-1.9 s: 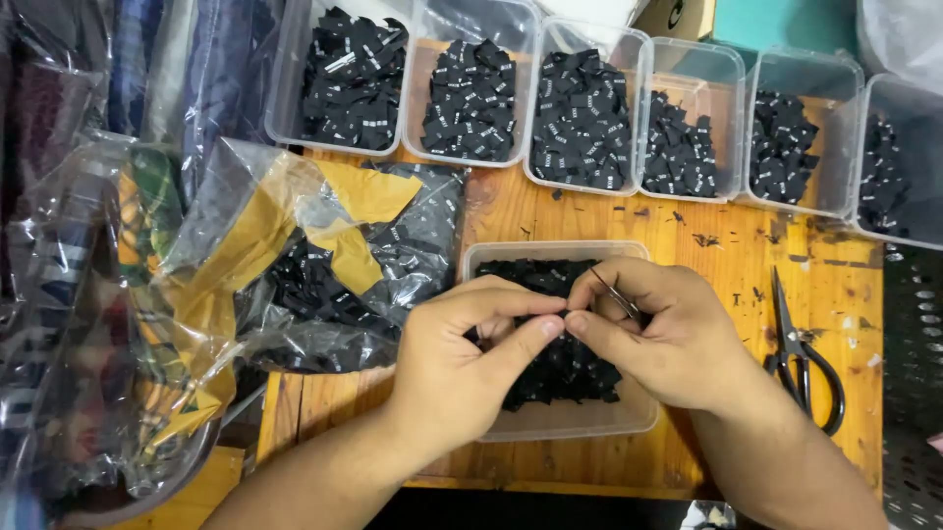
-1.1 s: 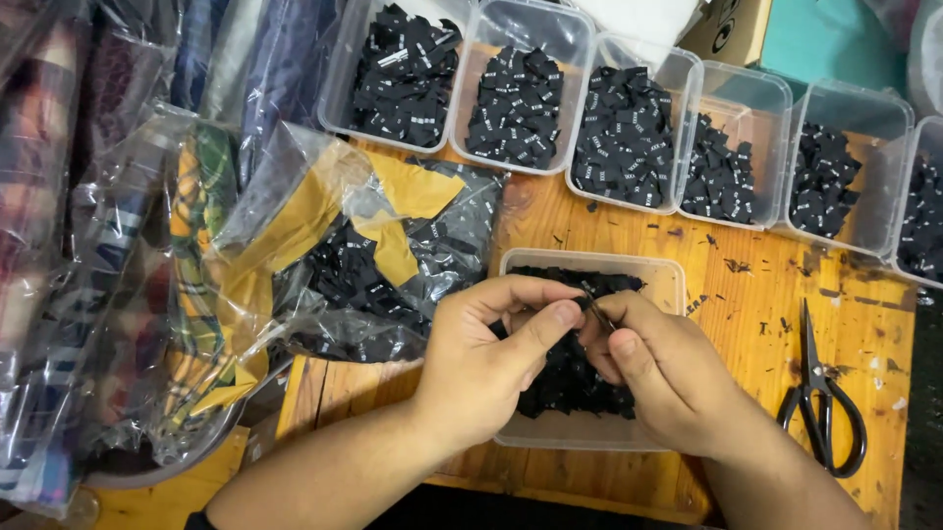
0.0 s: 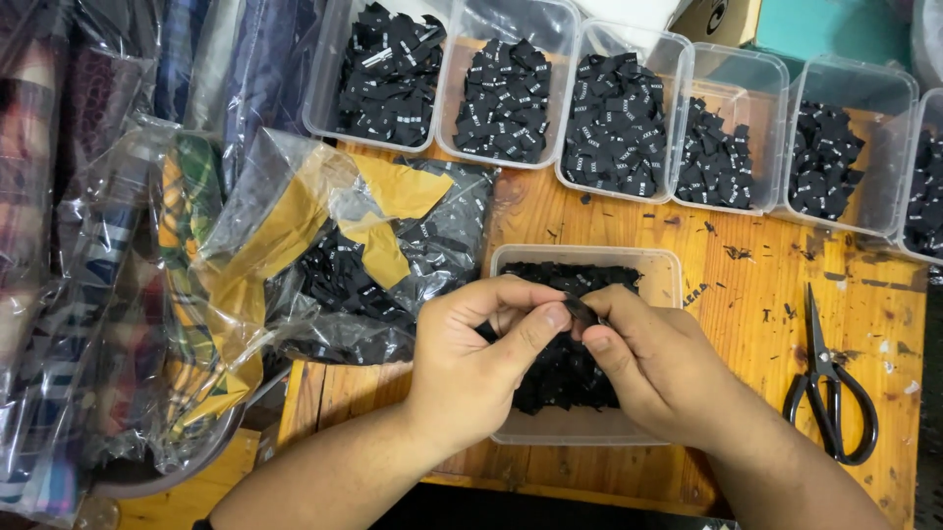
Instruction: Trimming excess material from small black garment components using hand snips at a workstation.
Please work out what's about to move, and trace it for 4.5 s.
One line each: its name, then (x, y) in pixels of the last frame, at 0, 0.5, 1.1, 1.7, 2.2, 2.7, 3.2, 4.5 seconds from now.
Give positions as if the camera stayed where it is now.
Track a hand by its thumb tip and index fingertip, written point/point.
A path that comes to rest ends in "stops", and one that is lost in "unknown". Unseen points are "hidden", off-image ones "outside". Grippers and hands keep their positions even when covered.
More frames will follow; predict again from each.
small black thread snips: (589, 315) (608, 287) (670, 280) (790, 202) (793, 182) (596, 369) (655, 300) (703, 266)
small black fabric label: (570, 305) (570, 298) (599, 287) hidden hidden hidden hidden hidden
small black fabric label: hidden hidden hidden (507, 314) (515, 312) (517, 335) (572, 309) (588, 295)
left hand: (563, 311)/(563, 301) (561, 307)/(566, 295) (526, 284)/(559, 288) (457, 257)/(538, 267) (437, 260)/(536, 240) (440, 272)/(559, 232) (534, 313)/(582, 264) (564, 313)/(566, 300)
right hand: (592, 338)/(579, 330) (617, 304)/(599, 318) (611, 301)/(617, 298) (742, 187)/(740, 198) (758, 188)/(780, 155) (545, 361)/(562, 354) (591, 316)/(588, 304) (649, 287)/(617, 275)

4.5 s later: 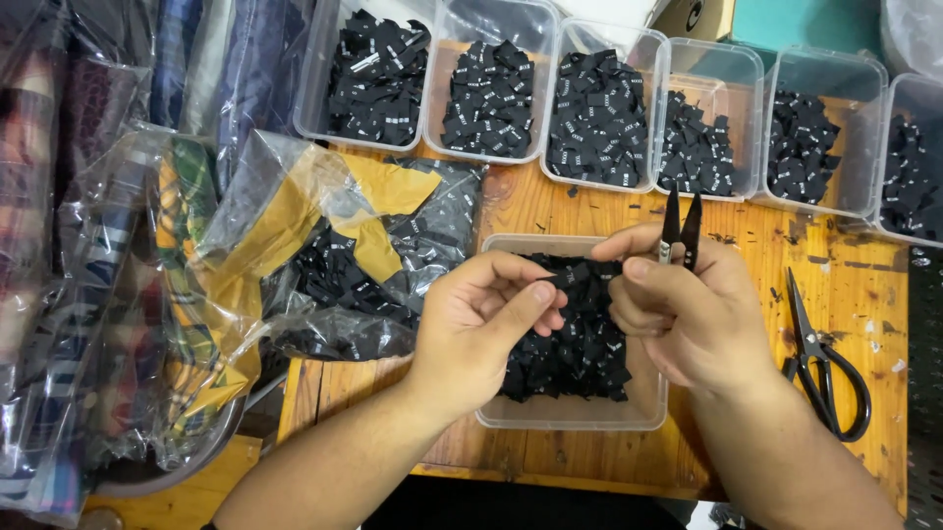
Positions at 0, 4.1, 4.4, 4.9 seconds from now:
small black thread snips: (679, 243) (798, 468) (773, 348) (716, 334)
left hand: (549, 293)/(551, 281) (532, 312)/(545, 310) (562, 328)/(552, 336) (567, 323)/(566, 321)
right hand: (630, 266)/(600, 256) (789, 462)/(770, 434) (752, 345)/(737, 306) (687, 328)/(679, 305)

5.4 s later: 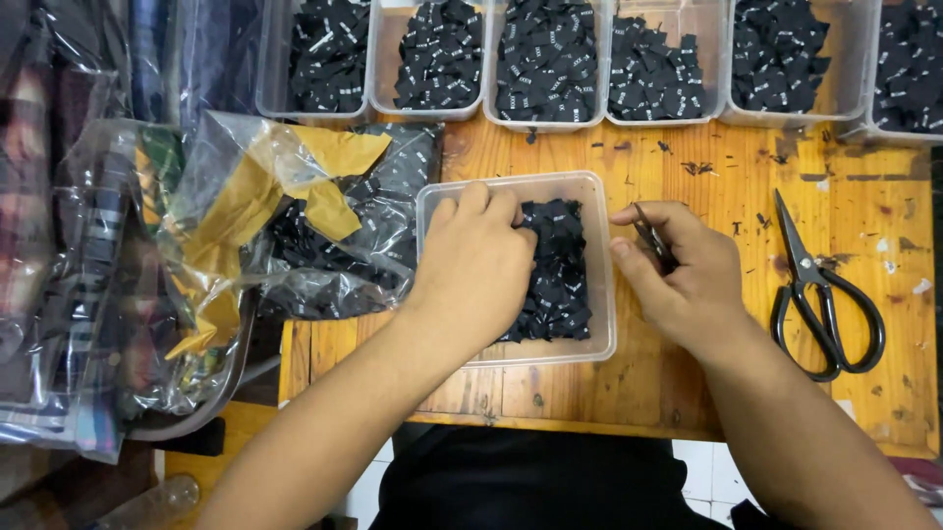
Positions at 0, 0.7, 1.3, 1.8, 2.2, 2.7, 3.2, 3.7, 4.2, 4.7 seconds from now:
small black thread snips: (654, 243) (688, 231) (677, 242) (657, 251) (585, 245) (587, 268) (566, 279) (561, 282) stops
small black fabric label: hidden hidden hidden hidden (500, 229) (514, 238) (509, 247) (510, 258) stops
left hand: (531, 257)/(526, 246) (529, 255)/(527, 239) (537, 250)/(536, 243) (522, 255)/(529, 238) (496, 238)/(502, 245) (504, 242)/(511, 237) (501, 254)/(507, 238) (506, 267)/(508, 248) stops
right hand: (621, 242)/(619, 221) (649, 222)/(650, 202) (641, 235)/(643, 214) (633, 250)/(619, 222) (572, 258)/(543, 220) (578, 284)/(562, 255) (558, 299)/(542, 261) stops

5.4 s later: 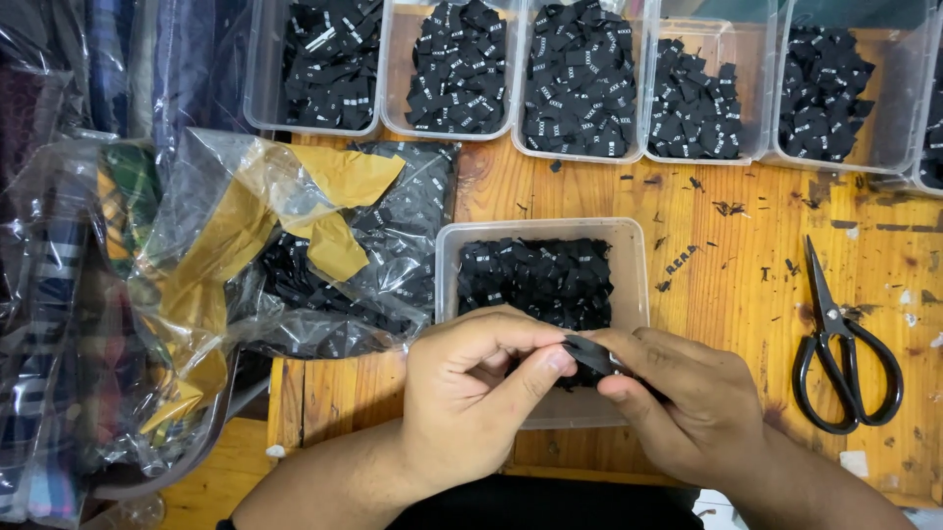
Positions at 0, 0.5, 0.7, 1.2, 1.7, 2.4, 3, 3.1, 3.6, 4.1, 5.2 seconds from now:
small black thread snips: (614, 362) (615, 362) (622, 360) (655, 345) (657, 343) (653, 345) (643, 358) (633, 365) (625, 359) (616, 358) (618, 356)
left hand: (568, 353)/(572, 341) (569, 354)/(571, 346) (568, 354)/(572, 341) (546, 346)/(568, 337) (551, 349)/(569, 331) (545, 349)/(504, 374) (547, 336)/(530, 300) (550, 335)/(539, 296) (557, 342)/(556, 329) (560, 348)/(565, 337) (560, 347)/(565, 337)
right hand: (604, 388)/(580, 337) (602, 383)/(580, 342) (611, 379)/(584, 340) (647, 366)/(625, 310) (646, 362)/(627, 304) (644, 361)/(619, 309) (630, 374)/(602, 322) (620, 384)/(592, 332) (612, 384)/(591, 329) (603, 378)/(581, 333) (604, 378)/(582, 334)

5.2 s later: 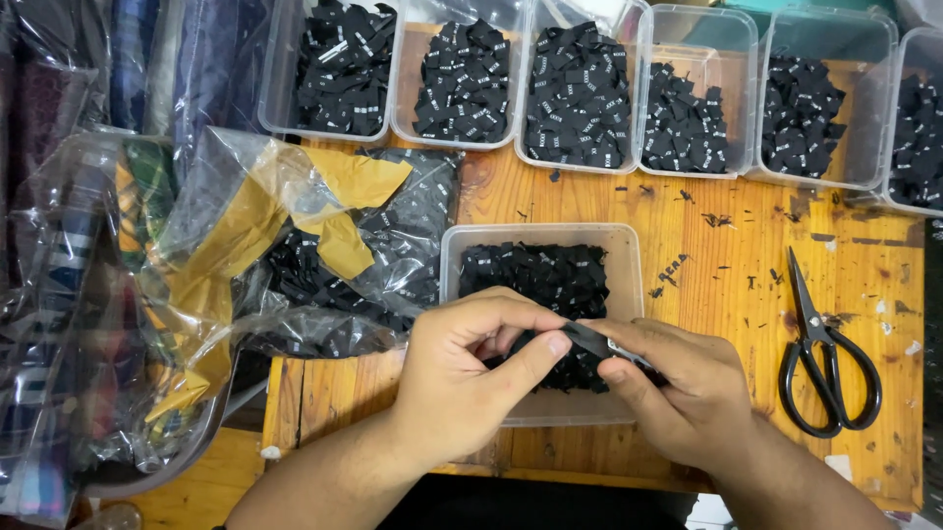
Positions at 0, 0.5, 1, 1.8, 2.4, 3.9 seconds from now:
small black thread snips: (616, 349) (615, 348) (615, 349) (618, 350) (624, 349) (636, 342)
right hand: (603, 370)/(581, 329) (603, 371)/(580, 328) (602, 371)/(581, 328) (601, 368)/(584, 331) (610, 366)/(588, 325) (626, 360)/(606, 313)

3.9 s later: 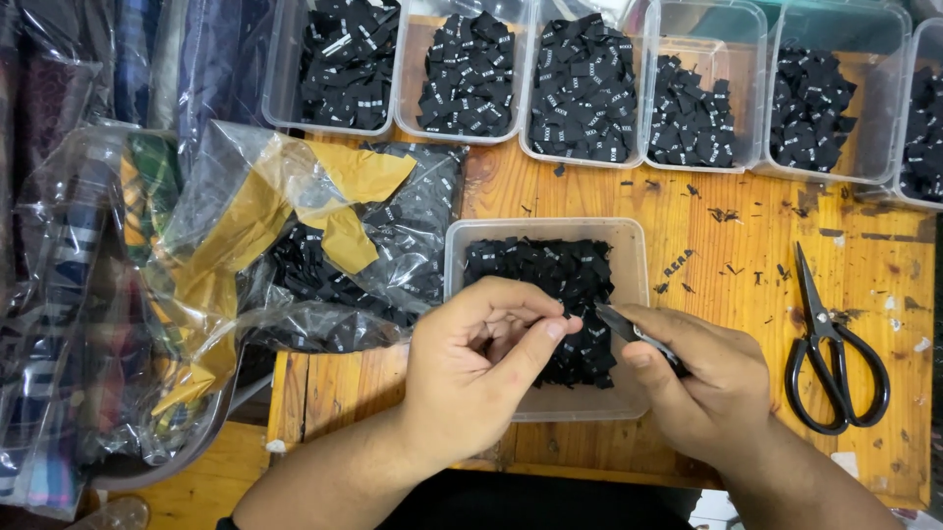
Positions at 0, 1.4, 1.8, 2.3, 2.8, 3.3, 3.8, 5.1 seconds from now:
small black thread snips: (641, 337) (638, 336) (636, 337) (634, 337) (631, 341) (634, 347) (638, 349) (660, 342)
small black fabric label: (569, 317) (566, 316) (566, 315) (566, 317) (544, 314) (532, 306) (488, 248) hidden
left hand: (564, 323)/(561, 311) (552, 323)/(575, 294) (546, 320)/(576, 288) (559, 335)/(575, 292) (541, 322)/(558, 290) (535, 306)/(549, 291) (499, 273)/(493, 263) (465, 130)/(476, 103)
right hand: (631, 355)/(611, 308) (626, 356)/(614, 308) (624, 356)/(613, 307) (622, 359)/(608, 310) (617, 359)/(601, 313) (619, 364)/(603, 317) (626, 364)/(608, 320) (648, 355)/(631, 310)

